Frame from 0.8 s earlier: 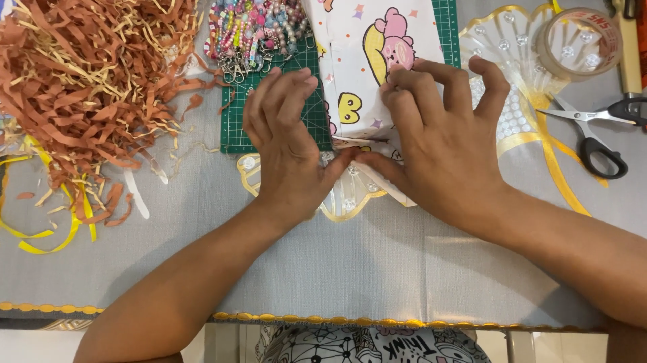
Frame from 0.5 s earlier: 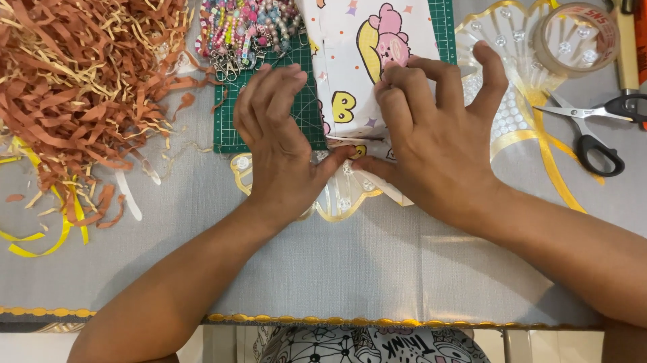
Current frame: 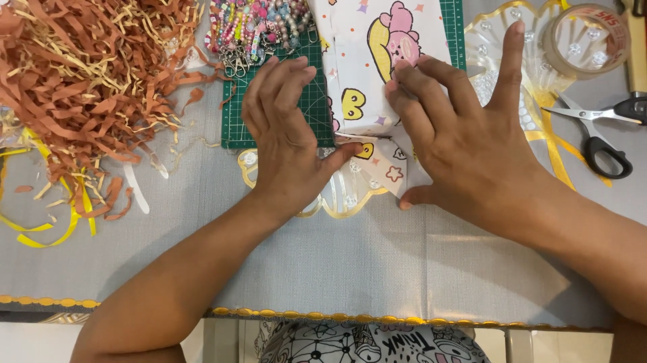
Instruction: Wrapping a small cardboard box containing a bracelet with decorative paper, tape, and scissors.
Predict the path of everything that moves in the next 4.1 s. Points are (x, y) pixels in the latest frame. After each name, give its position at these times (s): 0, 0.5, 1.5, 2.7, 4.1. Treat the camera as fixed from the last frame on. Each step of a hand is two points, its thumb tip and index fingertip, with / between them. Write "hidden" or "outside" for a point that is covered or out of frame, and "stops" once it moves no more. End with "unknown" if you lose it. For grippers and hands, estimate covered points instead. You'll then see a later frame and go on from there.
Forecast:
left hand: (368, 143)/(310, 78) (370, 147)/(333, 139) (401, 211)/(404, 149) (395, 205)/(398, 158) (399, 231)/(402, 170)
right hand: (405, 206)/(397, 84) (467, 82)/(471, 59) (433, 119)/(478, 144) (449, 143)/(447, 132) (455, 160)/(437, 157)

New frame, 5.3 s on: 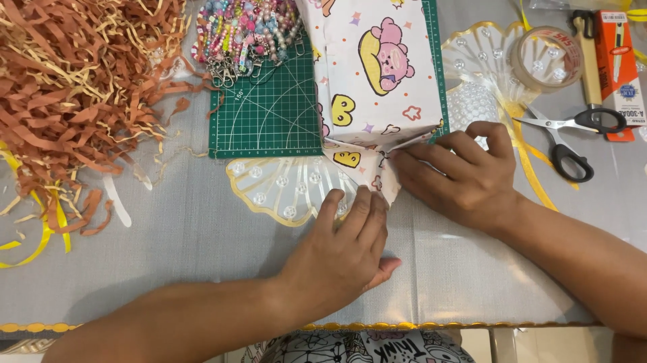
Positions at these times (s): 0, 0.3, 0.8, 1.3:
left hand: (403, 261)/(380, 205) (406, 266)/(378, 206) (401, 242)/(383, 172) (395, 240)/(361, 184)
right hand: (392, 153)/(405, 163) (387, 169)/(385, 155) (393, 206)/(382, 153) (388, 207)/(378, 175)

